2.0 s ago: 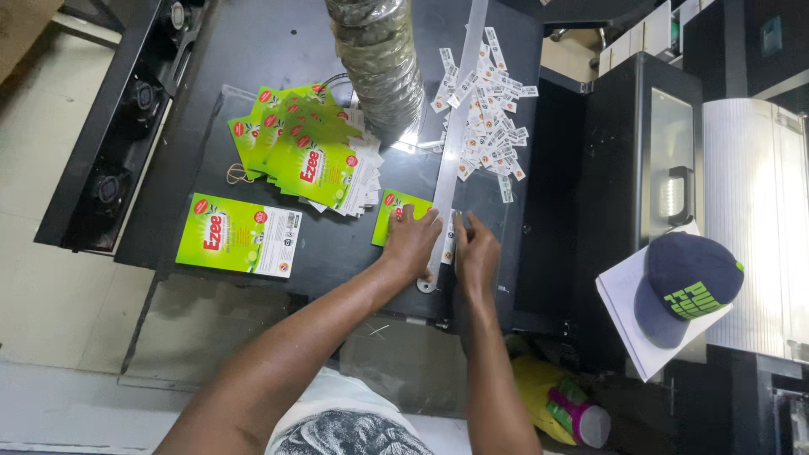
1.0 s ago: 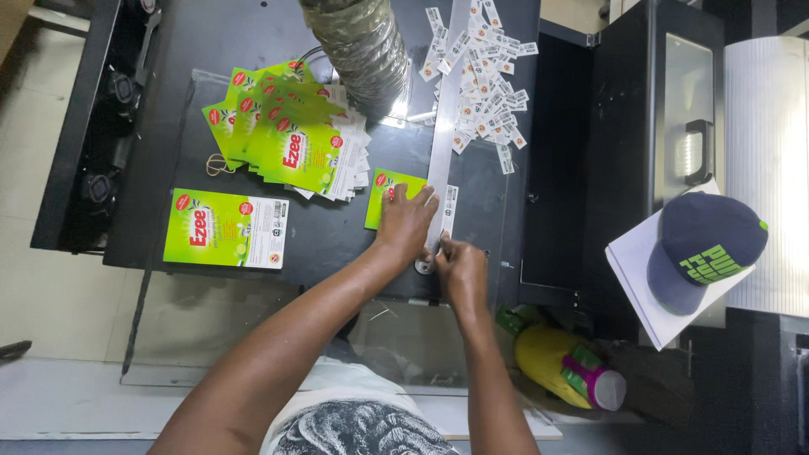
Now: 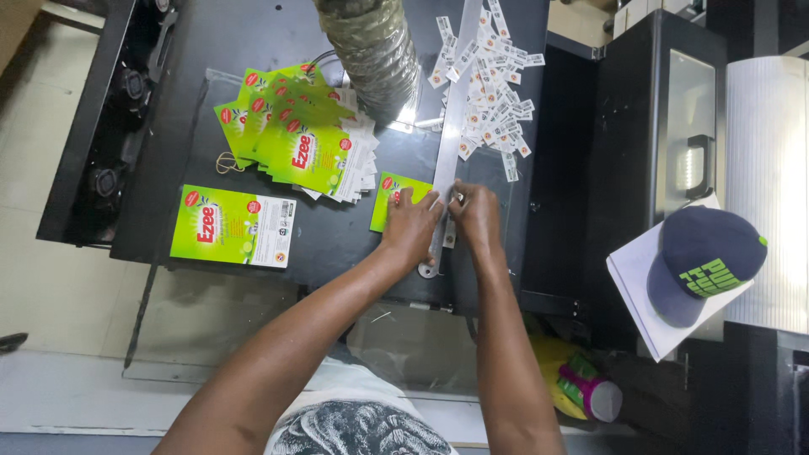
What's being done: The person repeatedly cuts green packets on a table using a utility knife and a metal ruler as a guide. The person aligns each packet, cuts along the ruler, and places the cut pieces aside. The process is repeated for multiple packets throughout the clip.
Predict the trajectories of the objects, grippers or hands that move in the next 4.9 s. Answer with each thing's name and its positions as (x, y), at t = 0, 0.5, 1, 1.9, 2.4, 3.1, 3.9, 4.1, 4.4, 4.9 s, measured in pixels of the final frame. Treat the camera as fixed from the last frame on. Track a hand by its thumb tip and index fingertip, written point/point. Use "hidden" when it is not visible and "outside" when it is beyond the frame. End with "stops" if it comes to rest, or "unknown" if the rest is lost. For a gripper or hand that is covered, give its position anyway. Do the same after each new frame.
metal cutter blade: (455, 198) (441, 259) (459, 228) (454, 266) (462, 244) (478, 213) (469, 281) (467, 281) (449, 287) (436, 284)
green Ezee packet: (404, 207) (402, 207) (400, 212) (329, 155) (317, 159) stops
green Ezee packet: (233, 226) (233, 226) (233, 226) (233, 226) (233, 226) (231, 224) (395, 220) (406, 219) stops
white printed paper strip: hidden hidden (469, 227) (484, 219) (484, 219) hidden hidden hidden hidden hidden
left hand: (431, 261)/(440, 205) (429, 262)/(437, 203) (427, 264)/(432, 205) (359, 196)/(365, 158) (300, 225)/(295, 192) (218, 270)/(229, 251) (392, 244)/(391, 247) (407, 248)/(418, 237) (423, 237)/(431, 210) (428, 239)/(434, 208)
right hand: (451, 200)/(449, 186) (441, 271)/(438, 257) (460, 235)/(464, 228) (465, 257)/(459, 258) (474, 234)/(467, 243) (494, 202)/(484, 204) (480, 279)/(469, 288) (478, 280)/(465, 288) (461, 280)/(448, 290) (444, 280)/(435, 289)

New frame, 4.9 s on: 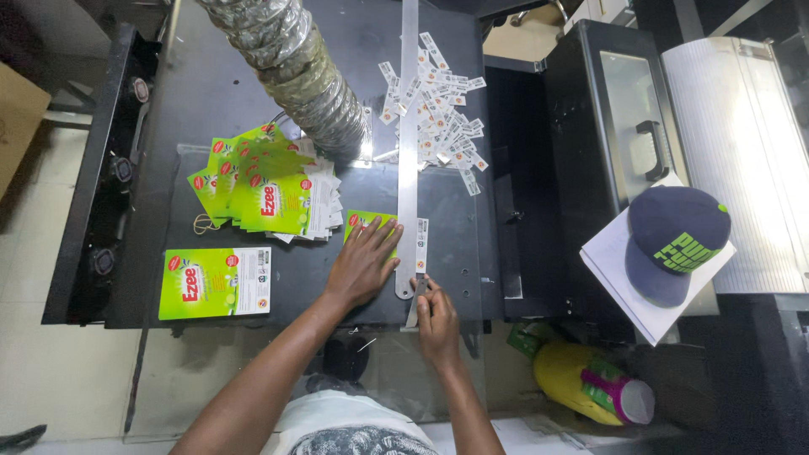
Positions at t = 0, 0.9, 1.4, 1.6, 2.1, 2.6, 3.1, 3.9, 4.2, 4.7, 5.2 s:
metal cutter blade: (416, 301) (418, 297) (419, 298) (420, 296) (429, 285) (428, 221) (428, 239) (427, 245) (427, 212) (420, 283) (430, 254)
left hand: (401, 259)/(404, 229) (402, 261)/(404, 232) (403, 261)/(404, 232) (406, 271)/(404, 232) (409, 289)/(406, 227) stops
right hand: (422, 295)/(417, 306) (423, 292)/(417, 301) (423, 292)/(417, 299) (425, 293)/(419, 301) (435, 276)/(429, 277) (421, 216)/(422, 209) (423, 241)/(421, 230) (426, 249)/(426, 242) (425, 211)/(424, 204) (421, 290)/(418, 283) (435, 260)/(437, 255)

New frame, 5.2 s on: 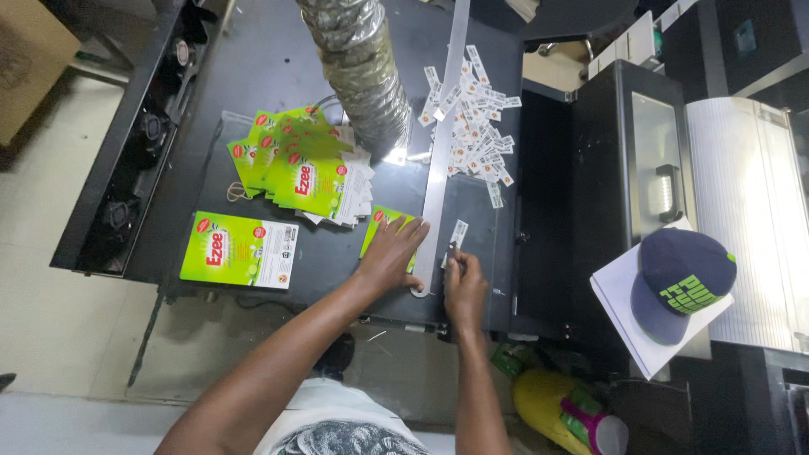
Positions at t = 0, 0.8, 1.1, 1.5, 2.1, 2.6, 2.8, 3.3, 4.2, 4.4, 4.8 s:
metal cutter blade: (449, 257) (454, 283) (455, 284) (457, 288) (464, 193) (481, 268) (475, 295) (466, 296) (427, 301) stops
green Ezee packet: (394, 240) (351, 304) (355, 297) (316, 186) (318, 179) stops
green Ezee packet: (239, 250) (239, 250) (239, 250) (239, 250) (239, 250) (258, 244) (352, 260) (396, 235) (408, 236) stops
white printed paper strip: (455, 243) (456, 244) (456, 244) (456, 244) (467, 179) hidden hidden hidden hidden hidden hidden
left hand: (421, 290)/(428, 227) (388, 341)/(374, 285) (381, 324)/(385, 287) (334, 219)/(343, 178) (268, 311)/(265, 262) (263, 270)/(278, 261) (362, 288)/(377, 284) (397, 268)/(414, 256) (414, 257)/(425, 232) stops
right hand: (452, 263)/(454, 258) (460, 283)/(461, 278) (459, 283)/(459, 280) (468, 283)/(457, 284) (470, 186)/(469, 192) (495, 264)/(487, 269) (485, 291)/(479, 294) (479, 293)/(470, 296) (431, 295)/(426, 304) stops

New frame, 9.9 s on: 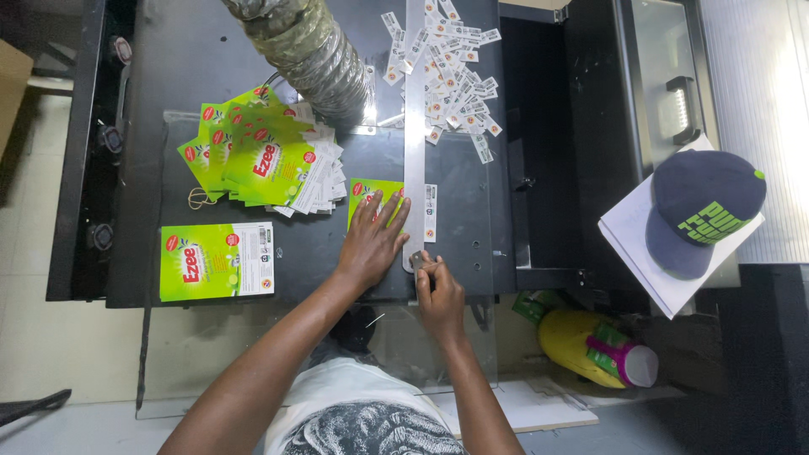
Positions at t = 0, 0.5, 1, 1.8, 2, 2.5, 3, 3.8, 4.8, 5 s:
metal cutter blade: (417, 272) (418, 272) (417, 272) (419, 270) (440, 261) (433, 184) (435, 227) (439, 183) (447, 203) (461, 211)
left hand: (409, 233)/(410, 204) (408, 231)/(411, 203) (409, 234)/(411, 203) (417, 245)/(410, 202) stops
right hand: (420, 267)/(419, 276) (420, 267)/(419, 276) (420, 267)/(420, 276) (423, 268)/(422, 274) (447, 250)/(440, 253) (429, 185)/(427, 175) (429, 226)/(428, 220) (434, 179)/(432, 173) (452, 202)/(455, 196) (472, 201)/(476, 197)

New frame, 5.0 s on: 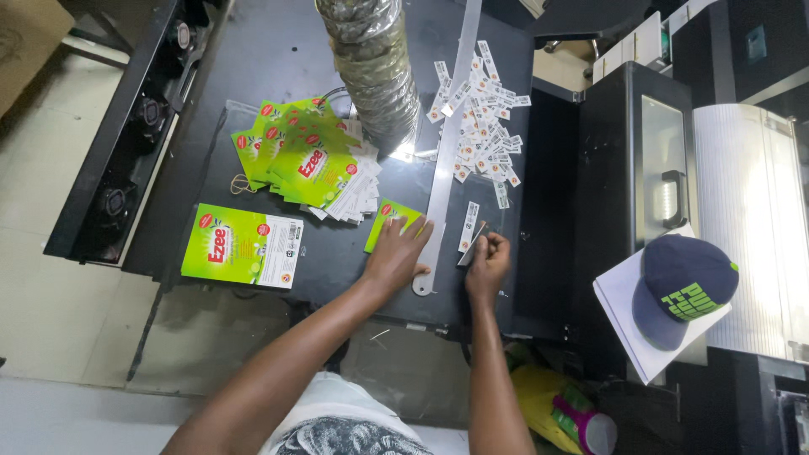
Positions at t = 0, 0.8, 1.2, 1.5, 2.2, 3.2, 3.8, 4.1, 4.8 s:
metal cutter blade: (471, 245) (466, 249) (464, 252) (468, 247) (469, 247) (467, 257) (429, 286) stops
green Ezee packet: (399, 233) (338, 170) stops
green Ezee packet: (241, 246) (241, 246) (241, 246) (243, 250) (341, 257) (413, 245) stops
left hand: (427, 269)/(431, 224) (357, 202)/(368, 172) (286, 242)/(287, 211) (248, 295)/(254, 276) (341, 285)/(357, 282) (420, 265)/(429, 237) stops
right hand: (483, 238)/(487, 235) (477, 237)/(479, 235) (476, 238)/(478, 237) (478, 239)/(479, 238) (479, 239)/(479, 237) (481, 243)/(481, 241) (434, 292)/(433, 288) stops

